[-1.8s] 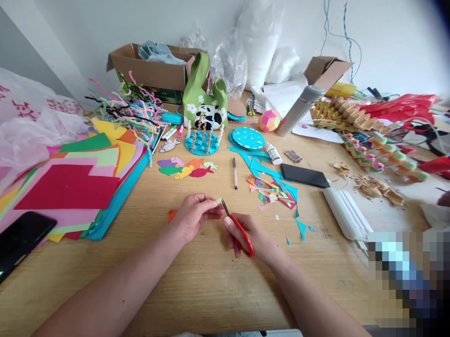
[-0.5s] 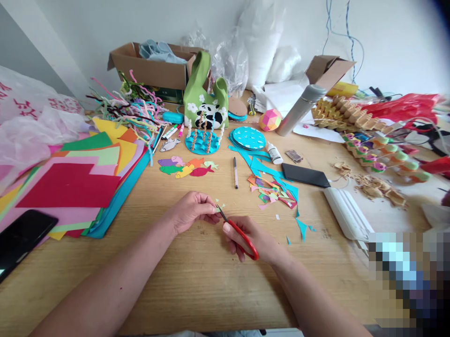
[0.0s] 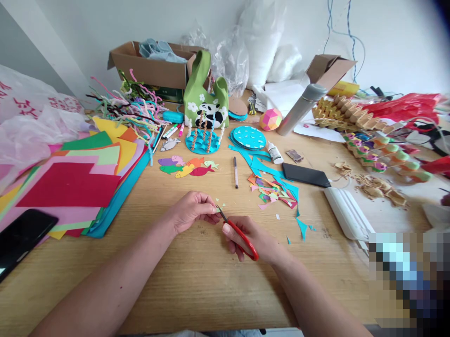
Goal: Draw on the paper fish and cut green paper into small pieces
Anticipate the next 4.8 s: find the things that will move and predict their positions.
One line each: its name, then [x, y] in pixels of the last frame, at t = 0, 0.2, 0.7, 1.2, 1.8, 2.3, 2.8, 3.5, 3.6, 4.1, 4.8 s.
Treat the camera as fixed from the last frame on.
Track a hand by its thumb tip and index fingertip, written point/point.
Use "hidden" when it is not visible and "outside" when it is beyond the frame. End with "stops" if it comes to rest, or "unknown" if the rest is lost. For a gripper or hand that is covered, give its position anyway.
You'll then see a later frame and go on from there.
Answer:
small light green paper piece: [217, 209] [217, 209] [217, 207] [218, 206] [219, 204] stops

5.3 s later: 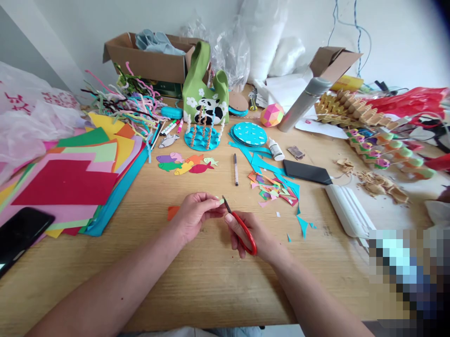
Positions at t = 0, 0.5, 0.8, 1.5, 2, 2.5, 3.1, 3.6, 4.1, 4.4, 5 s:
left hand: [226, 202]/[221, 204] [227, 204]/[223, 206] [226, 204]/[222, 205] [221, 207]/[218, 209] [220, 209]/[217, 209] [220, 209]/[217, 209] [219, 203]/[216, 207] [220, 205]/[217, 207] [224, 199]/[221, 200] [225, 202]/[222, 203] [225, 203]/[223, 205]
right hand: [222, 216]/[229, 234] [222, 215]/[228, 233] [222, 216]/[230, 234] [222, 224]/[229, 242] [221, 226]/[231, 242] [218, 231]/[232, 240] [217, 230]/[233, 236] [218, 227]/[232, 235] [221, 217]/[226, 232] stops

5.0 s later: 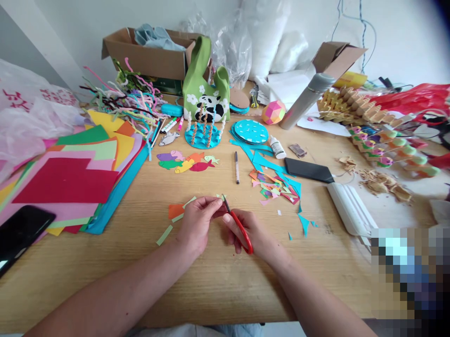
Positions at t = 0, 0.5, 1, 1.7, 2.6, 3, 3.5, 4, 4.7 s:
red-handled scissors: [238, 224] [238, 224] [238, 224] [238, 224] [244, 225] [244, 224] [248, 216] [260, 209] [328, 220]
small light green paper piece: [221, 198] [221, 197] [220, 197] [221, 198] [212, 189] [213, 190] [213, 190] [210, 190] hidden
left hand: [227, 201]/[224, 204] [225, 201]/[223, 203] [225, 201]/[223, 203] [225, 200]/[223, 203] [214, 192]/[210, 194] [214, 190]/[208, 192] [215, 191]/[210, 194] [212, 189]/[211, 193] [248, 218]/[259, 210]
right hand: [219, 217]/[227, 231] [220, 219]/[227, 230] [220, 219]/[228, 231] [220, 217]/[229, 234] [240, 196]/[234, 233] [241, 195]/[234, 232] [240, 203]/[230, 214] [252, 198]/[241, 205] [332, 207]/[296, 208]

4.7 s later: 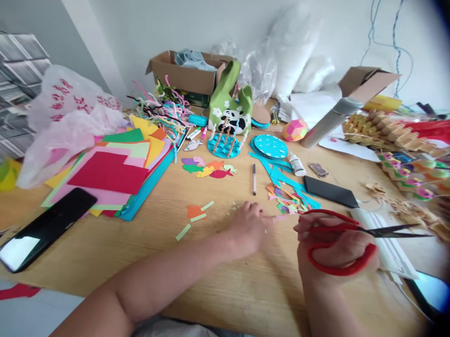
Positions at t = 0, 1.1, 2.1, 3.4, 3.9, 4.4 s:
red-handled scissors: [352, 240] [295, 226] [268, 224] [264, 226] stops
light green paper strip: [207, 206] hidden [253, 201] [250, 204] stops
left hand: [264, 229]/[276, 223] [207, 203]/[208, 209] [262, 201]/[257, 201] stops
right hand: [356, 226]/[317, 224] [288, 214]/[273, 223] [254, 209]/[254, 227] [247, 214]/[255, 229] stops

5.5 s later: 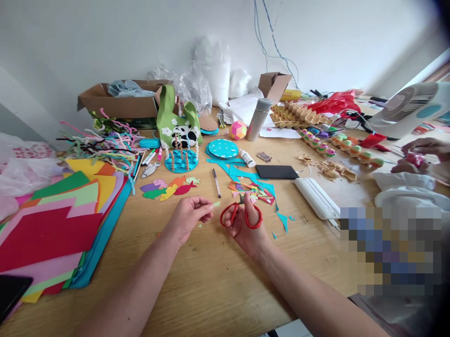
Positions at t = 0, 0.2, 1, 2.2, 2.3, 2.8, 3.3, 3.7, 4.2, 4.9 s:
red-handled scissors: [241, 212] [231, 220] [227, 232] [225, 233] [225, 233] [225, 233] [227, 229] stops
light green paper strip: [216, 204] [213, 205] [209, 208] [207, 210] [207, 211] [205, 211] [211, 203] [213, 205] stops
left hand: [217, 206]/[214, 207] [215, 205]/[211, 207] [211, 207]/[208, 209] [210, 210]/[207, 211] [209, 210]/[206, 211] [208, 211]/[203, 212] [214, 205]/[211, 206] [218, 207]/[215, 208] stops
right hand: [247, 192]/[230, 214] [229, 199]/[220, 227] [208, 225]/[220, 241] [206, 227]/[220, 239] [206, 227]/[220, 239] [207, 227]/[219, 241] [211, 220]/[218, 236] [210, 220]/[217, 234] stops

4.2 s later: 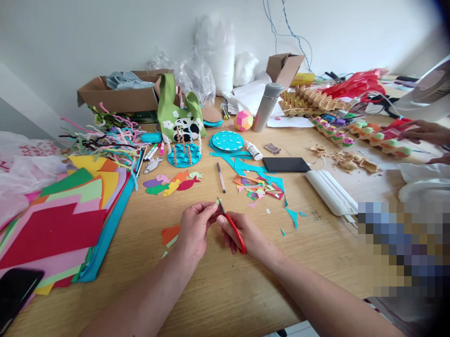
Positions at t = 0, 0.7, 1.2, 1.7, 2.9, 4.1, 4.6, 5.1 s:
red-handled scissors: [231, 226] [233, 224] [235, 224] [233, 229] [231, 235] [229, 233] [232, 229] [232, 227]
light green paper strip: [218, 201] [219, 201] [217, 200] [213, 205] [209, 211] [209, 211] [213, 201] [216, 203]
left hand: [221, 205]/[219, 207] [221, 205]/[218, 207] [219, 203]/[215, 205] [215, 207]/[211, 207] [211, 213]/[208, 212] [210, 212]/[209, 212] [215, 202]/[214, 202] [220, 204]/[218, 204]
right hand: [214, 217]/[222, 231] [215, 215]/[223, 230] [216, 214]/[226, 231] [213, 222]/[223, 238] [210, 231]/[225, 241] [208, 234]/[225, 239] [213, 221]/[223, 235] [213, 221]/[223, 233]

